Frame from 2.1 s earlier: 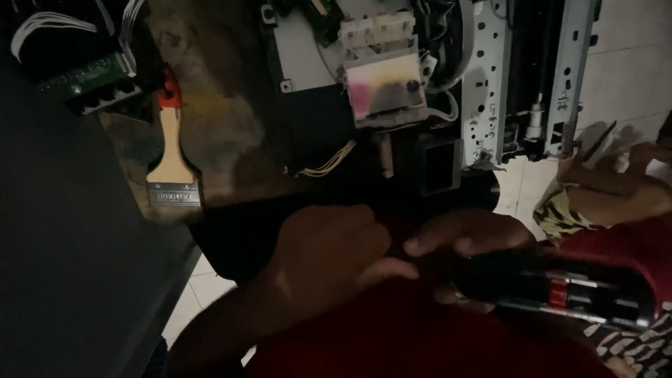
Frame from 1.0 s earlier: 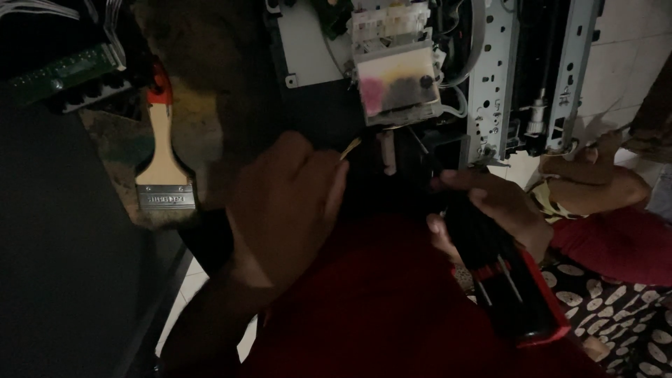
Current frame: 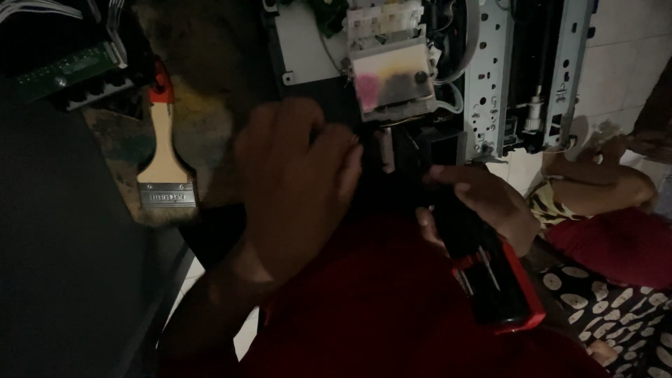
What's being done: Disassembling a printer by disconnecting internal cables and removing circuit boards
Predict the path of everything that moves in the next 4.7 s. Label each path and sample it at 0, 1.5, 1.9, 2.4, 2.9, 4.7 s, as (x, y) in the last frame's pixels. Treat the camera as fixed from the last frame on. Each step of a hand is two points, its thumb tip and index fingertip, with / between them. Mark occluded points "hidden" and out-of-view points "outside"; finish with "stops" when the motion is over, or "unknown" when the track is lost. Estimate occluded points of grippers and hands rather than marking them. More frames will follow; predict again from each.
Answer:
red and black multi-bit screwdriver: (476, 250) (460, 244) (466, 251) (465, 246) (443, 236) (432, 239)
left hand: (351, 148)/(338, 145) (336, 146)/(332, 145) (336, 148)/(333, 145) (333, 149)/(333, 144) stops
right hand: (458, 187)/(431, 182) (433, 174)/(434, 187) (455, 182)/(429, 183) (443, 179)/(440, 187) (427, 198)/(428, 167) (384, 209)/(399, 178)

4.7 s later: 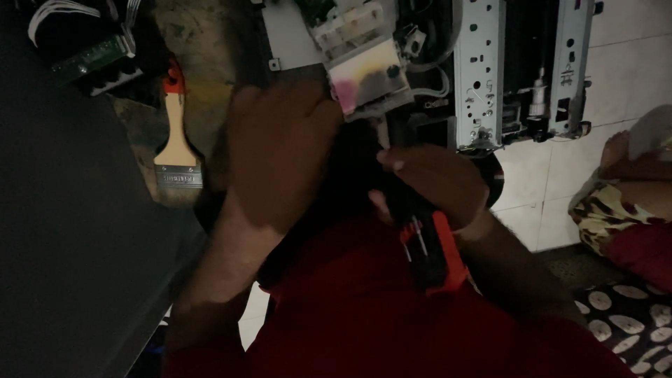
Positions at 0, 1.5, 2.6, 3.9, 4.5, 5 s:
red and black multi-bit screwdriver: (419, 225) (449, 196) (444, 195) (429, 205) (427, 206) (433, 206)
left hand: (317, 135)/(322, 124) (343, 129)/(335, 122) (346, 136)/(341, 135) (341, 130)/(334, 149) (338, 130)/(329, 152) (340, 127)/(326, 146)
right hand: (372, 193)/(387, 163) (396, 192)/(410, 158) (393, 186)/(408, 151) (389, 187)/(390, 154) (389, 188)/(392, 153) (388, 184)/(399, 155)

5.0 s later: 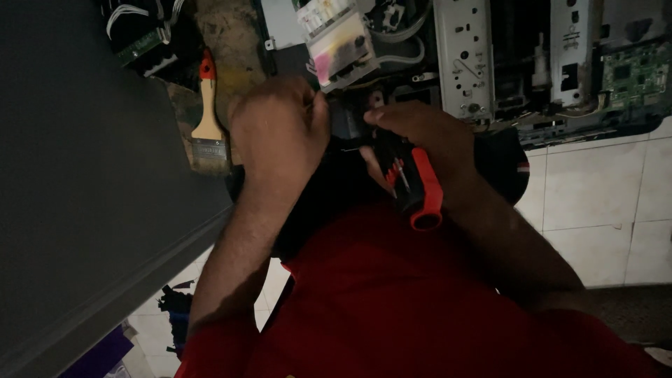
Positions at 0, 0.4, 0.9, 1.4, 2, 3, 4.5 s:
left hand: (320, 94)/(306, 110) (319, 99)/(312, 82) (321, 91)/(312, 107) (322, 102)/(323, 86) (320, 108)/(330, 94) (305, 124)/(308, 122) (298, 127)/(311, 131)
right hand: (362, 148)/(368, 117) (362, 147)/(366, 116) (363, 145)/(369, 118) (363, 141)/(380, 111) (364, 141)/(379, 112) (365, 142)/(371, 114) (370, 157)/(370, 126)

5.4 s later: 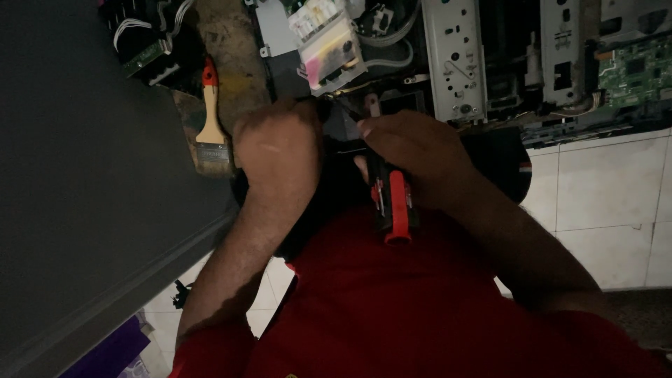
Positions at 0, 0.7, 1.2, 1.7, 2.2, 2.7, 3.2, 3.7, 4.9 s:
red and black multi-bit screwdriver: (391, 192) (370, 193) (374, 196) (376, 194) (378, 192) stops
yellow wire bundle with white connectors: (328, 97) (326, 96) (318, 100) (319, 99) (311, 92) (309, 88) (302, 85) (307, 90) (318, 96)
left hand: (293, 130)/(301, 138) (309, 100)/(295, 135) (312, 113)/(305, 108) (296, 96)/(301, 91) (313, 83)/(316, 87) (308, 80)/(306, 67) (311, 93)/(301, 68) (294, 86)/(312, 75) (320, 90)/(315, 91)
right hand: (368, 162)/(365, 136) (357, 159)/(347, 138) (360, 161)/(352, 137) (352, 162)/(361, 140) (352, 162)/(358, 136) (355, 169)/(359, 135) (351, 162)/(358, 134) (350, 165)/(356, 136) (353, 160)/(357, 130)

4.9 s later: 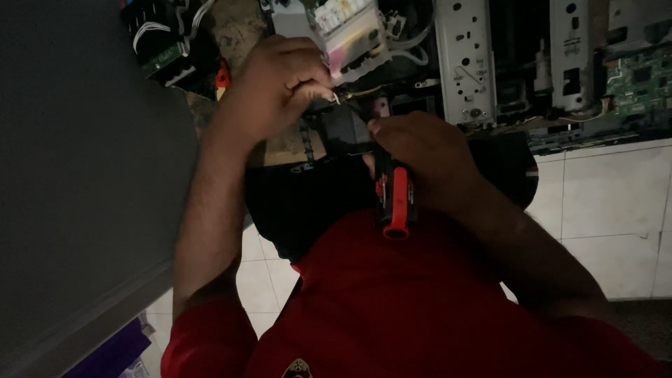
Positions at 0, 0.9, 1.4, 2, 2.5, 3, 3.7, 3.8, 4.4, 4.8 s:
red and black multi-bit screwdriver: (394, 189) (394, 188) (395, 189) (397, 193) (404, 199) (416, 223) (420, 216) (415, 216) (408, 227) (412, 234)
yellow wire bundle with white connectors: (335, 97) (333, 98) (331, 97) (330, 97) (326, 97) (309, 85) (295, 78) stops
left hand: (337, 91)/(331, 93) (328, 83)/(330, 88) (315, 86)/(330, 75) (330, 85)/(328, 75) (322, 84)/(317, 82) (292, 62)/(306, 51) (222, 118)/(231, 106) (225, 122)/(234, 113) (357, 213)/(369, 174) (375, 211)/(381, 165)
right hand: (365, 161)/(371, 131) (366, 162)/(372, 130) (366, 163)/(374, 133) (367, 165)/(375, 138) (365, 171)/(378, 147) (372, 190)/(387, 176) (380, 192)/(378, 156) (377, 191)/(377, 159) (371, 202)/(380, 192) (363, 218)/(384, 189)

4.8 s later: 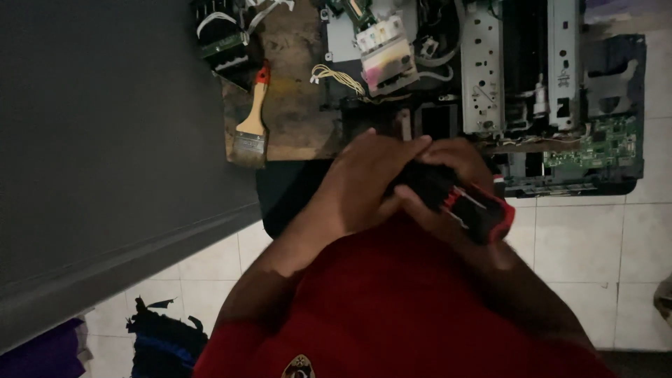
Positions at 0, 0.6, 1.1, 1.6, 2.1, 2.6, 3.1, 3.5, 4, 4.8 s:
red and black multi-bit screwdriver: (449, 197) (288, 70) (300, 75) stops
left hand: (405, 189)/(423, 140) (291, 105)/(272, 74) (306, 102)/(281, 85) (314, 100)/(282, 82) (314, 97)/(279, 80) (316, 104)/(287, 78) (271, 101)/(242, 74) (260, 86)/(224, 59) (276, 112)/(239, 99) (267, 114)/(247, 106)
right hand: (399, 188)/(426, 158) (372, 167)/(378, 128) (427, 138)/(439, 121) (433, 124)/(442, 111) (434, 125)/(442, 110) (436, 130)/(444, 121) (434, 139)/(442, 128) (436, 136)/(443, 129) (431, 138)/(440, 130) (427, 136)/(437, 128)

